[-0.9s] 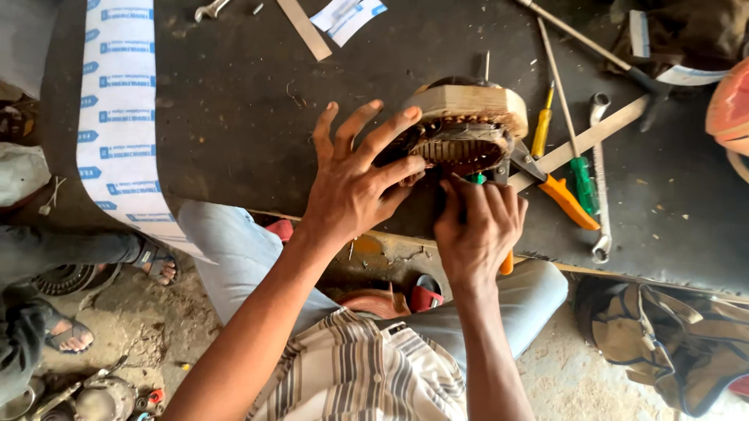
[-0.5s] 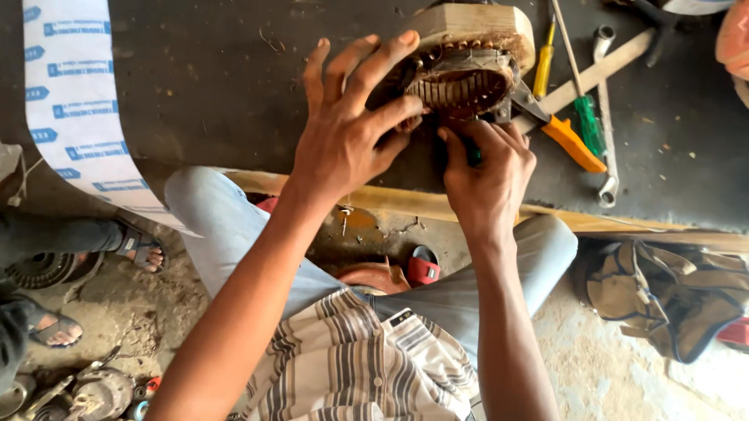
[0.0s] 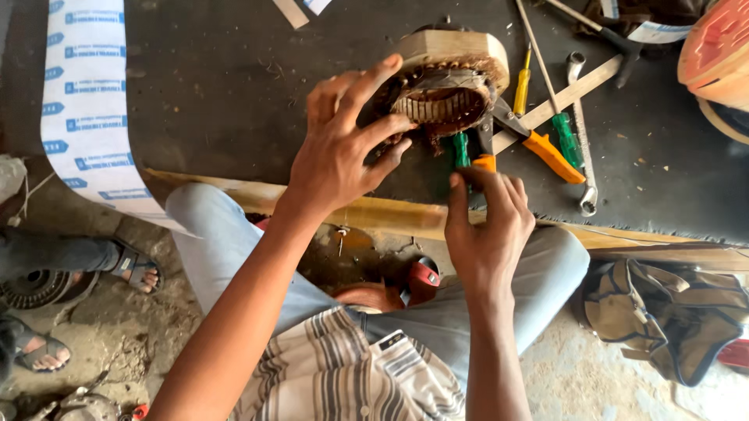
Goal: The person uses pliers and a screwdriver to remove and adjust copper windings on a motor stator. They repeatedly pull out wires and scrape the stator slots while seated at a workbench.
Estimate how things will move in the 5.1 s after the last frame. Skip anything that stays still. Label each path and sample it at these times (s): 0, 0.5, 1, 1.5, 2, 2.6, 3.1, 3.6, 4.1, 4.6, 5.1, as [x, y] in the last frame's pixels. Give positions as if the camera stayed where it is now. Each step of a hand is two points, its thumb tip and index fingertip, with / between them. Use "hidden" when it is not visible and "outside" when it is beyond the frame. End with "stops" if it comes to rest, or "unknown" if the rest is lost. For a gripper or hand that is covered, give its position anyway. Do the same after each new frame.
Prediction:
right hand: [453, 181]/[462, 170] [416, 153]/[435, 139] [438, 156]/[446, 156] [432, 144]/[439, 122] [434, 148]/[453, 136] [421, 147]/[439, 125] [422, 152]/[442, 128] [431, 143]/[438, 123] [430, 135]/[441, 126] [432, 146]/[438, 124] [435, 144]/[436, 129]

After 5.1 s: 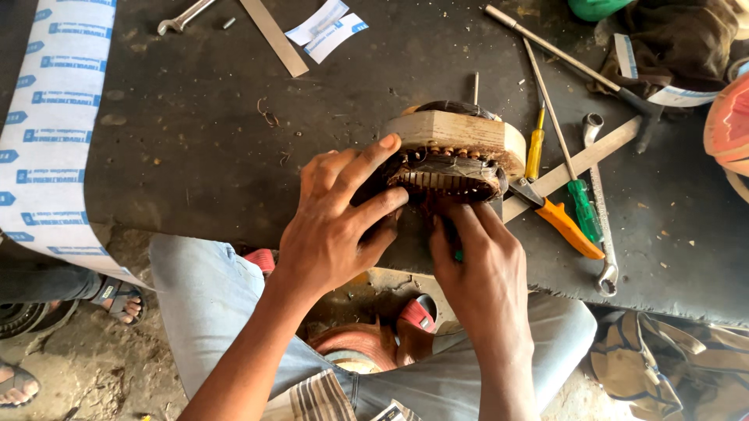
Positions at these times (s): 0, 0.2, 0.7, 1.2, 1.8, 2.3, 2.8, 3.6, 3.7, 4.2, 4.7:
motor stator with copper windings: [453, 154] [451, 152] [454, 153] [454, 154] [456, 156] [455, 158] [457, 155] [459, 156] [456, 153] [433, 160] [410, 188]
left hand: [390, 222]/[402, 195] [389, 222]/[401, 195] [391, 224]/[399, 199] [391, 223]/[398, 197] [391, 226]/[399, 200] [393, 228]/[398, 196] [393, 222]/[401, 193] [393, 226]/[401, 195] [392, 225]/[398, 194] [396, 227]/[352, 119] [377, 215]/[344, 132]
right hand: [439, 222]/[442, 205] [441, 220]/[446, 207] [447, 212]/[456, 203] [448, 219]/[454, 201] [438, 219]/[441, 203] [432, 223]/[446, 217] [439, 282]/[444, 260] [461, 250]/[467, 248] [475, 251]/[483, 246] [478, 195]/[528, 142] [470, 162]/[473, 156]

